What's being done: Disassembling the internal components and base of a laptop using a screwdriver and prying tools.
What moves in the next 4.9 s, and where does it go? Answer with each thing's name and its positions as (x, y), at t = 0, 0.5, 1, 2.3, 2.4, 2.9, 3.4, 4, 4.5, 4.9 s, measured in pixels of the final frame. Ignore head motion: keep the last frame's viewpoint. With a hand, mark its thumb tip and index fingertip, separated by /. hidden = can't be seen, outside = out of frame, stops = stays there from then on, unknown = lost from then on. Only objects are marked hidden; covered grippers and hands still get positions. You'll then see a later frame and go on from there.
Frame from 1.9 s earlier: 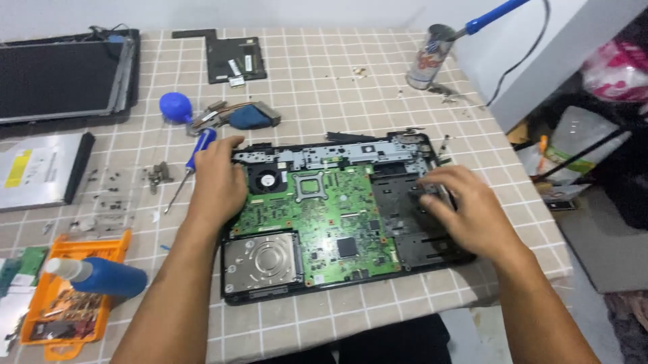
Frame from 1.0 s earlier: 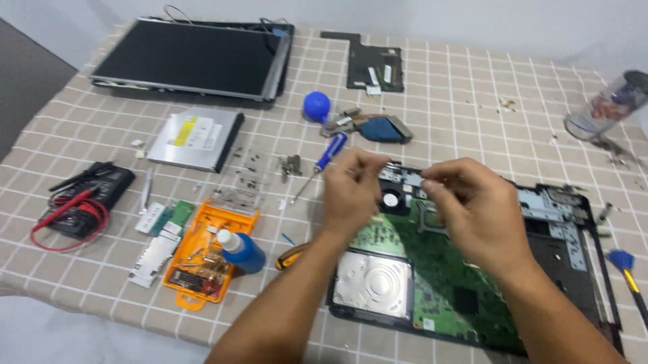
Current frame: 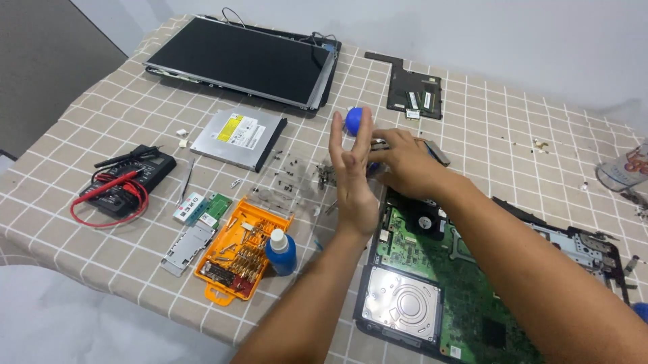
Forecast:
blue-handled screwdriver: (373, 170) (437, 139) (596, 205) (572, 284) (575, 285) (570, 280) (564, 281) outside outside outside
laptop base with green motherboard: (484, 288) (484, 288) (515, 289) (499, 287) (498, 288) (497, 291) (489, 292) stops
left hand: (341, 156)/(332, 115) (392, 156)/(359, 123) (451, 252)/(446, 199) (434, 226)/(422, 182) (434, 227)/(422, 182) (434, 222)/(420, 181) (433, 224)/(421, 182) (444, 242)/(426, 185) stops
right hand: (381, 180)/(361, 163) (454, 147)/(444, 130) (601, 223)/(619, 211) (539, 276)/(543, 259) (544, 278)/(548, 266) (541, 275)/(548, 264) (536, 282)/(544, 267) outside outside outside

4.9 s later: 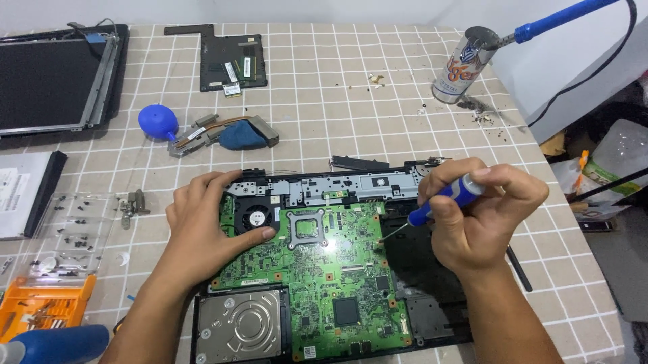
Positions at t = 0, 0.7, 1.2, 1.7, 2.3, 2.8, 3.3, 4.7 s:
blue-handled screwdriver: (427, 211) (422, 222) (416, 214) (424, 217) (418, 217) (413, 223) (421, 219) (365, 127)
left hand: (273, 232)/(242, 175) (273, 232)/(243, 174) (272, 231)/(242, 175) (273, 232)/(242, 175) (274, 230)/(243, 175) (264, 222)/(238, 175) (242, 210)/(233, 177) (225, 190)/(226, 176)
right hand: (438, 200)/(484, 186) (427, 218)/(461, 198) (449, 200)/(441, 193) (443, 204)/(460, 189) (445, 201)/(454, 189) (414, 213)/(447, 186) (427, 191)/(464, 175) (355, 170)/(354, 161)

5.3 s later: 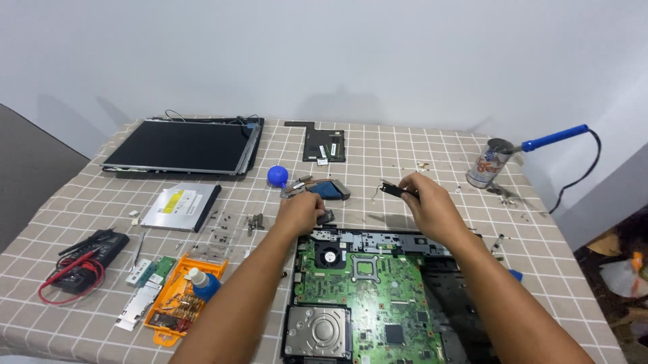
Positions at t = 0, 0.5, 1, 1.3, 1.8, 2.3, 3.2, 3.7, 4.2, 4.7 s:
long black speaker module: (398, 190) (433, 208) (433, 242) (431, 241) (433, 241) (427, 240) (431, 243) (428, 242) (422, 242) (421, 242)
small black speaker module: (325, 216) (347, 224) (356, 243) (355, 242) (352, 243) (346, 239) (350, 240) stops
left hand: (323, 213)/(323, 212) (345, 221)/(352, 216) (354, 235)/(359, 234) (352, 236)/(356, 233) (357, 242)/(359, 236) (354, 244)/(358, 218) (352, 245)/(361, 231) stops
right hand: (405, 197)/(401, 187) (443, 216)/(436, 202) (443, 246)/(439, 239) (440, 244)/(438, 241) (442, 235)/(440, 234) (438, 247)/(435, 240) (458, 244)/(454, 227) (442, 247)/(438, 237) (436, 243)/(433, 236) (436, 240)/(432, 235)

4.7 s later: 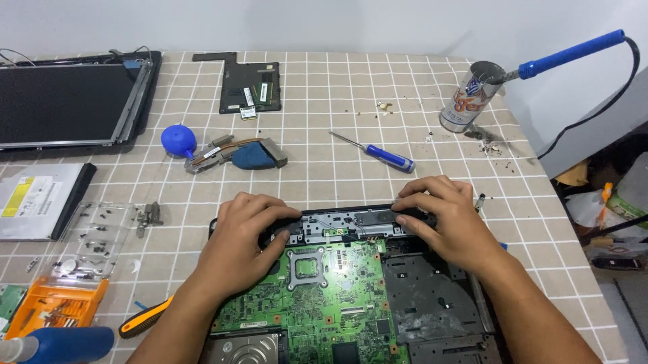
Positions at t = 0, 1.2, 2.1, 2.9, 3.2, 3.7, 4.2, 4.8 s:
blue-handled screwdriver: (376, 153) (376, 153) (376, 153) (376, 153) (376, 153) (376, 153) (378, 153) (206, 159)
right hand: (399, 218)/(394, 210) (445, 220)/(418, 189) (426, 228)/(410, 198) (459, 187)/(436, 169) (437, 206)/(430, 192) (435, 199)/(424, 181) (391, 166)/(395, 137) (201, 175)/(199, 162)

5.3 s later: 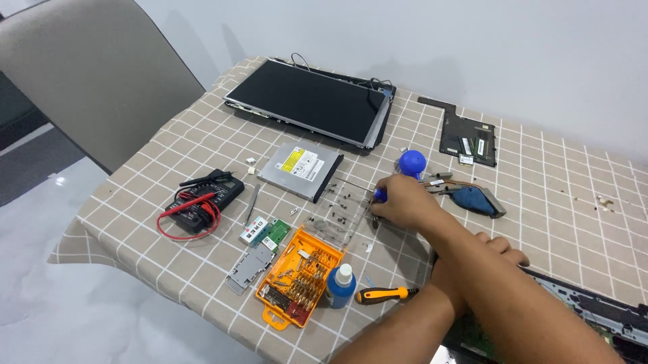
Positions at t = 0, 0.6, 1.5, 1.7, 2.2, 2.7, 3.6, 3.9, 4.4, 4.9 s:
blue-handled screwdriver: (379, 195) (421, 182) outside outside outside outside outside outside outside outside
left hand: (506, 283)/(504, 264) (511, 278)/(505, 256) (492, 240)/(492, 231) (491, 249)/(488, 240) (493, 249)/(486, 220) (510, 248)/(517, 219) outside outside outside outside
right hand: (371, 213)/(376, 198) (410, 193)/(411, 182) outside outside outside outside outside outside outside outside

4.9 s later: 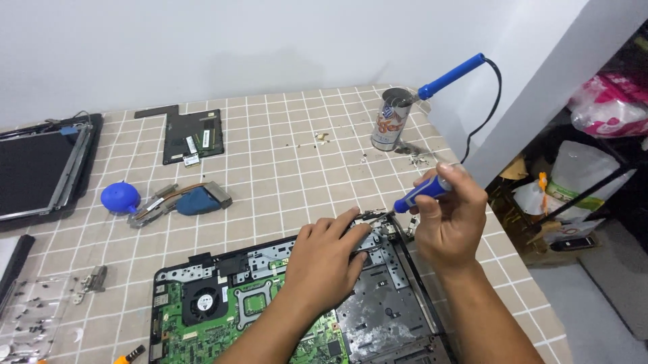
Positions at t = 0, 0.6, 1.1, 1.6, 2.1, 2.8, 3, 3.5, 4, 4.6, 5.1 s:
blue-handled screwdriver: (413, 198) (400, 200) (396, 199) (400, 193) (398, 193) (401, 197) (398, 190) (393, 195) (402, 192) (395, 191) (397, 188)
right hand: (425, 200)/(444, 171) (395, 207)/(409, 177) (393, 199)/(404, 173) (402, 194)/(413, 165) (405, 195)/(414, 171) (396, 197)/(418, 182) (416, 186)/(413, 165) (397, 194)/(406, 174) (402, 188)/(426, 172) (403, 184)/(413, 169) (405, 185)/(416, 165)

